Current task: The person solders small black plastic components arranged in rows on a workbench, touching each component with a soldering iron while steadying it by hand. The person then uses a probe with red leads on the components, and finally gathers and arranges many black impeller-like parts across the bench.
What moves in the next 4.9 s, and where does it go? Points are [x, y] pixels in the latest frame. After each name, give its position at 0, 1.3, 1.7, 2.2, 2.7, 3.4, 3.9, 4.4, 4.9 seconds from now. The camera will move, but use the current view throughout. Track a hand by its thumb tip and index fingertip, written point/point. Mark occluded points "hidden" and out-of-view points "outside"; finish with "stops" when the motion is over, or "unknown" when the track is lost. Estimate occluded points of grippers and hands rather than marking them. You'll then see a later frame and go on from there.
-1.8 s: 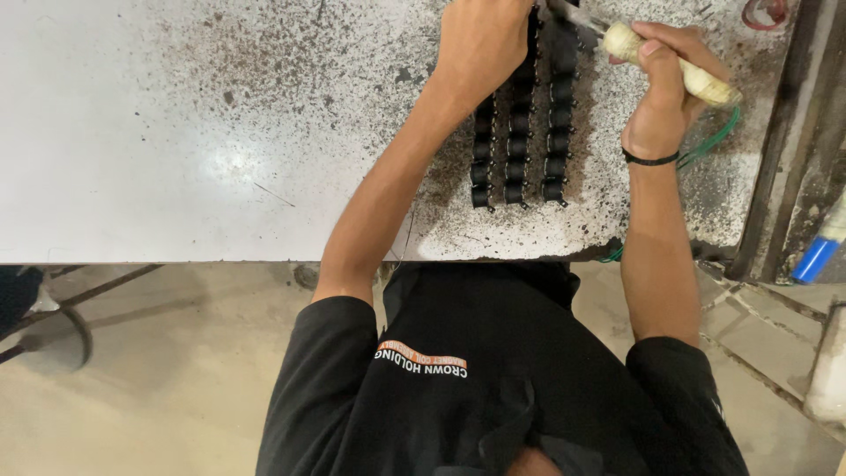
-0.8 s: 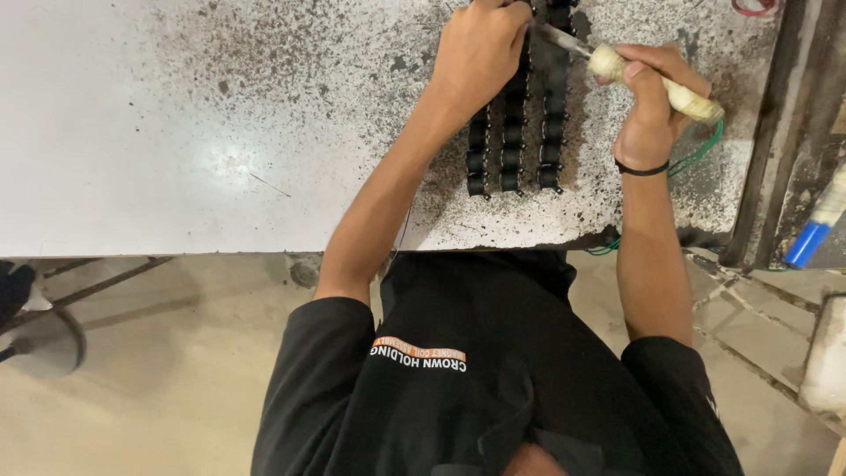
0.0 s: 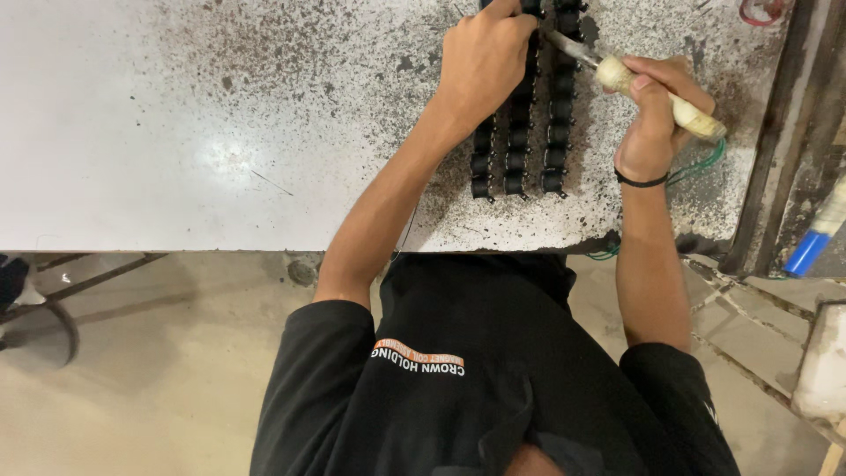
soldering iron with cream handle: [632, 83] [624, 104] [620, 109] [623, 109] [624, 105] [618, 137] [619, 134] stops
left hand: [521, 32]/[529, 28] [523, 56]/[528, 50] [522, 60]/[531, 55] [523, 58]/[531, 53] [527, 51]/[527, 46] [522, 84]/[528, 77] [522, 88]/[530, 80] [519, 82]/[526, 80] [525, 77]/[529, 70]
right hand: [650, 80]/[642, 67] [641, 107]/[635, 97] [641, 111]/[639, 102] [640, 112]/[636, 98] [647, 111]/[643, 96] [634, 141]/[625, 124] [635, 139]/[629, 125] stops

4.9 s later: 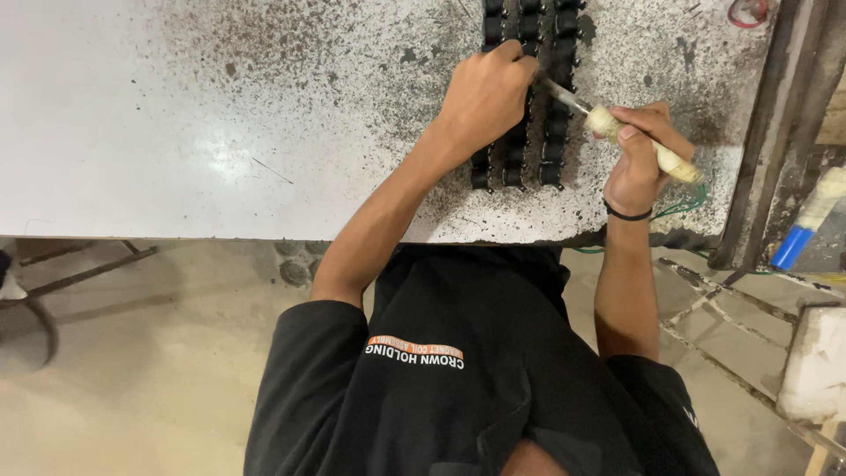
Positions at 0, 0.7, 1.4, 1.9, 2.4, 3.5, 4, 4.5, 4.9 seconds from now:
soldering iron with cream handle: [616, 130] [602, 163] [603, 162] [604, 164] [601, 163] [604, 185] [610, 183] [604, 185] [627, 183]
left hand: [523, 76]/[527, 70] [513, 108]/[518, 101] [514, 107]/[521, 103] [515, 109]/[523, 101] [511, 105]/[516, 98] [514, 135]/[518, 125] [516, 133]/[522, 125] [514, 128]/[518, 125] [510, 127]/[516, 117]
right hand: [633, 136]/[626, 120] [614, 168]/[608, 154] [613, 168]/[608, 155] [618, 169]/[613, 151] [612, 168]/[606, 152] [618, 190]/[610, 171] [618, 190]/[612, 175] [619, 191]/[613, 173] [638, 189]/[632, 168]

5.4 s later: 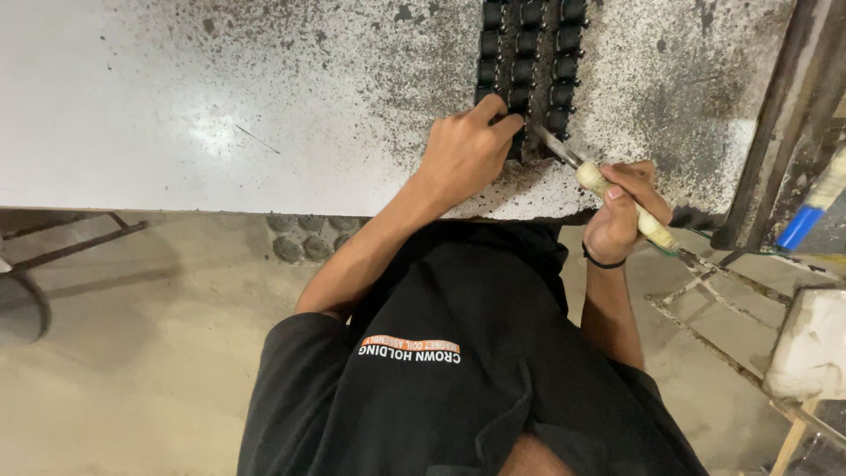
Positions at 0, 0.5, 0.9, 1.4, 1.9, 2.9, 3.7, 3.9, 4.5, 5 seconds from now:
soldering iron with cream handle: [604, 188] [610, 184] [604, 189] [609, 188] [638, 199] [607, 208] [602, 215] [589, 217] [635, 211] [623, 214]
left hand: [502, 133]/[517, 119] [513, 137]/[522, 124] [510, 133]/[518, 125] [514, 125]/[519, 117] [509, 132]/[510, 123] [510, 162]/[518, 148] [509, 157]/[516, 146] [508, 155]/[515, 145] [526, 159]/[555, 133] [533, 161]/[547, 147]
right hand: [614, 191]/[610, 171] [625, 192]/[614, 173] [618, 196]/[613, 175] [616, 194]/[611, 171] [639, 210]/[635, 186] [611, 220]/[605, 196] [608, 218]/[605, 193] [592, 224]/[593, 200] [653, 224]/[647, 199] [643, 226]/[636, 201]

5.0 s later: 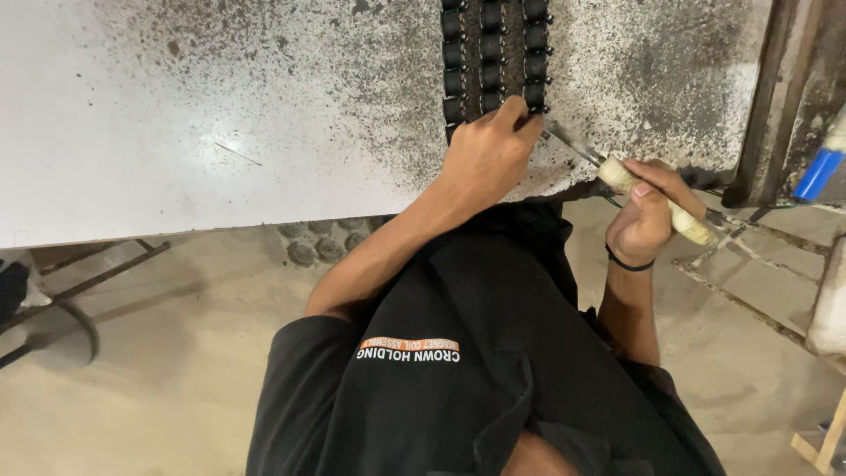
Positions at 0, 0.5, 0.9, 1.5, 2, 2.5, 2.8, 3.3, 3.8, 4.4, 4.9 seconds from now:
soldering iron with cream handle: [625, 181] [632, 176] [644, 175] [672, 171] [628, 160] [631, 155] [625, 158] [630, 157] [631, 157] [642, 123] [627, 126]
left hand: [522, 138]/[536, 121] [529, 133]/[536, 124] [532, 130]/[534, 126] [530, 143]/[546, 124] [518, 104]/[539, 85] [529, 105]/[534, 99] [528, 105]/[541, 94] [526, 100]/[538, 94] [523, 102]/[537, 90] [523, 64]/[566, 22] [521, 73]/[537, 61]
right hand: [647, 192]/[637, 167] [656, 184]/[644, 163] [658, 186]/[649, 165] [684, 182]/[681, 155] [648, 171]/[647, 152] [655, 161]/[648, 148] [649, 165]/[642, 151] [653, 167]/[649, 152] [651, 168]/[649, 151] [663, 133]/[662, 114] [650, 134]/[648, 118]

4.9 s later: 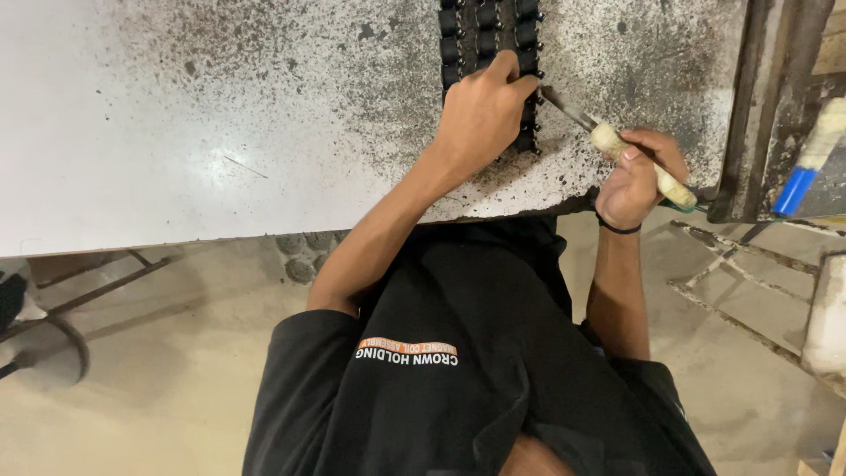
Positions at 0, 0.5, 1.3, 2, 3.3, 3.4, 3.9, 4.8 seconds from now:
soldering iron with cream handle: [616, 147] [619, 143] [618, 144] [624, 108] [625, 108] [621, 110] [618, 110] [618, 82]
left hand: [515, 96]/[530, 85] [518, 95]/[524, 91] [519, 92]/[526, 86] [518, 38]/[550, 5] [517, 65]/[526, 60] [518, 70]/[527, 62] [519, 62]/[524, 57] [512, 42]/[523, 35]
right hand: [638, 154]/[636, 139] [639, 151]/[632, 138] [636, 153]/[632, 140] [643, 114]/[641, 101] [647, 110]/[638, 103] [648, 111]/[641, 104] [637, 116]/[631, 105] [639, 80]/[633, 72]

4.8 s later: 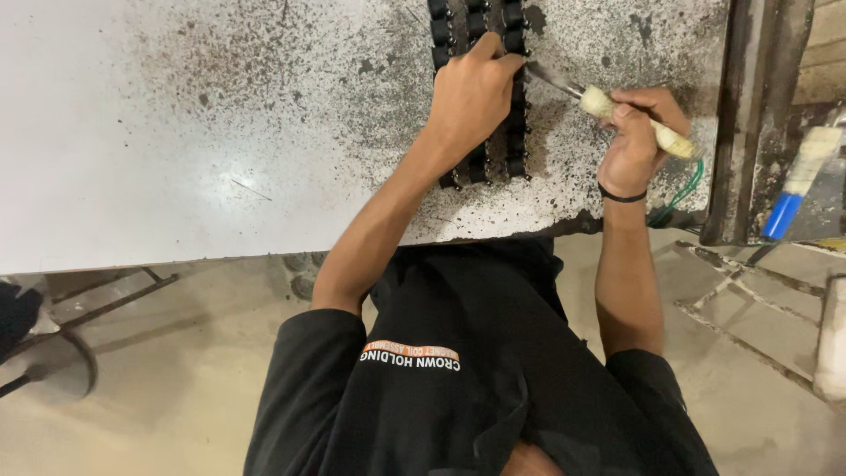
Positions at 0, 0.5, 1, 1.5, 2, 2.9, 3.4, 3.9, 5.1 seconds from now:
soldering iron with cream handle: [609, 110] [611, 107] [615, 108] [650, 92] [614, 86] [616, 88] [616, 83] [621, 57] [622, 62]
left hand: [506, 72]/[517, 66] [511, 69]/[514, 67] [511, 68]/[513, 68] [515, 63]/[528, 51] [501, 51]/[516, 36] [511, 49]/[521, 43] [514, 40]/[517, 34] outside [513, 22]/[524, 18]
right hand: [629, 107]/[623, 100] [633, 102]/[623, 98] [637, 104]/[629, 97] [663, 90]/[660, 84] [634, 82]/[628, 77] [640, 83]/[630, 77] [637, 82]/[630, 77] [637, 49]/[629, 47] [646, 52]/[638, 48]

